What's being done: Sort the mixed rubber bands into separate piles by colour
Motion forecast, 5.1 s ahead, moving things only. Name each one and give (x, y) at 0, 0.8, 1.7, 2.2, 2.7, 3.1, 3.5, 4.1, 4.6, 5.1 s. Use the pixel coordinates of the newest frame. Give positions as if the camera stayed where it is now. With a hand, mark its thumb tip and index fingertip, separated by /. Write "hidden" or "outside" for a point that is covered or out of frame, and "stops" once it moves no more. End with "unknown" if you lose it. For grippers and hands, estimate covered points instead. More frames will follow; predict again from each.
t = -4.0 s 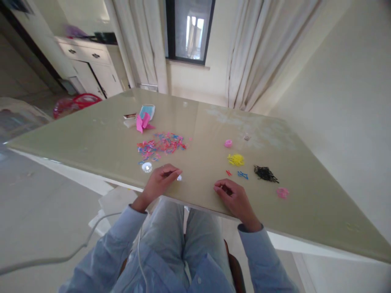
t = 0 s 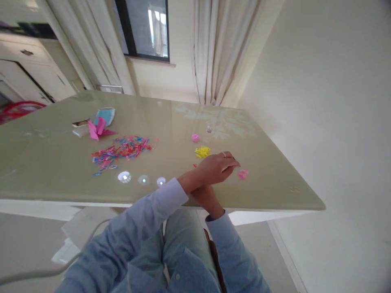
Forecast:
red rubber band: hidden hidden (151, 150) (152, 151) (163, 163) (200, 172) (201, 169) (195, 167) stops
left hand: (232, 166)/(237, 168) (146, 173)/(153, 175) (142, 172)/(148, 173) (141, 171)/(146, 172) (141, 169)/(145, 170) stops

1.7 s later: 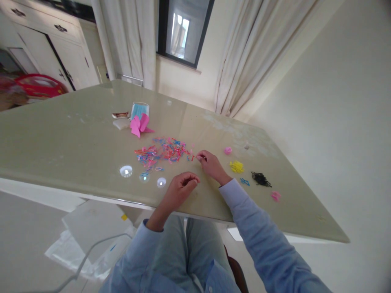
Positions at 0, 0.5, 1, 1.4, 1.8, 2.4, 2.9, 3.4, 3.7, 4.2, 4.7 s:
red rubber band: (192, 157) (206, 161) (232, 179) (247, 190) (241, 185) (234, 182) (232, 181) (230, 180) (229, 181) hidden hidden
left hand: (197, 181)/(199, 183) (196, 180)/(197, 181) (195, 179)/(196, 179) (194, 178)/(194, 178) (193, 177)/(193, 177) (193, 177)/(193, 177) (193, 177)/(193, 177) (193, 177)/(193, 178) (193, 177)/(193, 177) (195, 177)/(194, 178) (173, 160)/(174, 159)
right hand: (198, 157)/(197, 159) (209, 163)/(209, 165) (238, 181)/(235, 184) (251, 192)/(251, 195) (246, 187)/(244, 189) (239, 184)/(235, 183) (238, 183)/(234, 184) (235, 181)/(232, 184) (233, 180)/(230, 184) (231, 187)/(227, 189) (229, 196)/(224, 196)

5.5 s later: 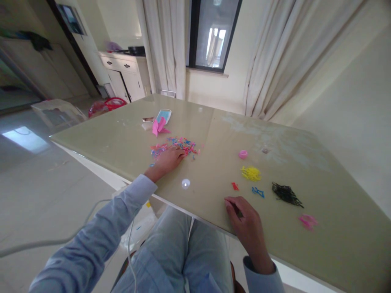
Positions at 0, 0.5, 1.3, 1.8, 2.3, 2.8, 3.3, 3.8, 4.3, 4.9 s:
red rubber band: hidden hidden (205, 173) (231, 178) (236, 185) hidden hidden hidden hidden hidden
left hand: (184, 155)/(184, 158) (184, 156)/(184, 157) (202, 173)/(200, 180) (231, 177)/(224, 182) (232, 182)/(232, 185) (224, 181)/(225, 184) (202, 175)/(204, 177) (206, 188)/(208, 188) (205, 186)/(207, 188) (204, 184)/(207, 187)
right hand: (228, 203)/(225, 203) (228, 202)/(225, 203) (229, 203)/(224, 203) (229, 203)/(225, 203) (230, 202)/(225, 205) (229, 203)/(225, 204) (226, 200)/(224, 201) (201, 160)/(198, 158) (197, 159)/(195, 159) (200, 161)/(200, 163)

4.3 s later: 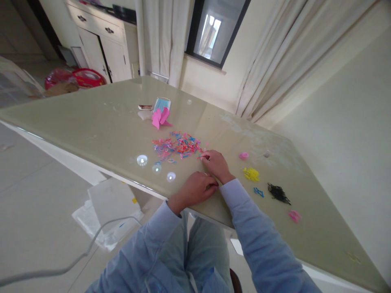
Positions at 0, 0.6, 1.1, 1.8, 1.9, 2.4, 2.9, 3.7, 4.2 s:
red rubber band: (202, 155) (215, 163) (258, 186) (242, 186) (242, 186) hidden hidden hidden hidden
left hand: (216, 187)/(216, 189) (215, 185)/(216, 187) (215, 184)/(215, 186) (215, 182)/(214, 184) (215, 182)/(213, 184) (215, 181)/(213, 182) (190, 164)/(190, 163) (161, 149)/(162, 150) (163, 150)/(163, 151)
right hand: (204, 157)/(200, 158) (218, 164)/(214, 164) (262, 189)/(255, 189) (247, 186)/(242, 187) (247, 187)/(242, 187) (254, 193)/(248, 192) (250, 195)/(243, 196) stops

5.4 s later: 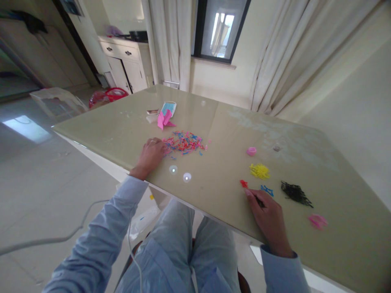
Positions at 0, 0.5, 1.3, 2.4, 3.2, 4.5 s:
red rubber band: hidden hidden (230, 173) (244, 183) hidden hidden
left hand: (165, 147)/(166, 148) (166, 147)/(167, 147) (232, 174)/(226, 182) (244, 183)/(243, 185) (210, 175)/(209, 179) (212, 178)/(212, 180)
right hand: (248, 192)/(245, 194) (248, 191)/(245, 193) (249, 191)/(244, 193) (251, 191)/(245, 192) (256, 188)/(251, 191) (207, 146)/(205, 148)

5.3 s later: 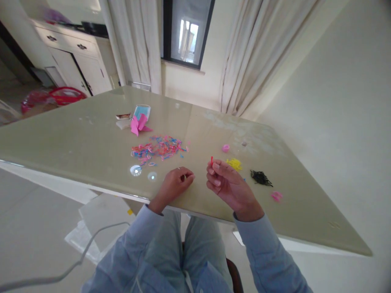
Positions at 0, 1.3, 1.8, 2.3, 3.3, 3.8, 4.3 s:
left hand: (192, 176)/(193, 178) (192, 172)/(190, 176) (155, 150)/(157, 147) (152, 157)/(152, 158) (153, 155)/(154, 156) (151, 154)/(152, 155) (181, 162)/(174, 167)
right hand: (214, 166)/(213, 168) (231, 183)/(227, 187) (231, 188)/(228, 193) stops

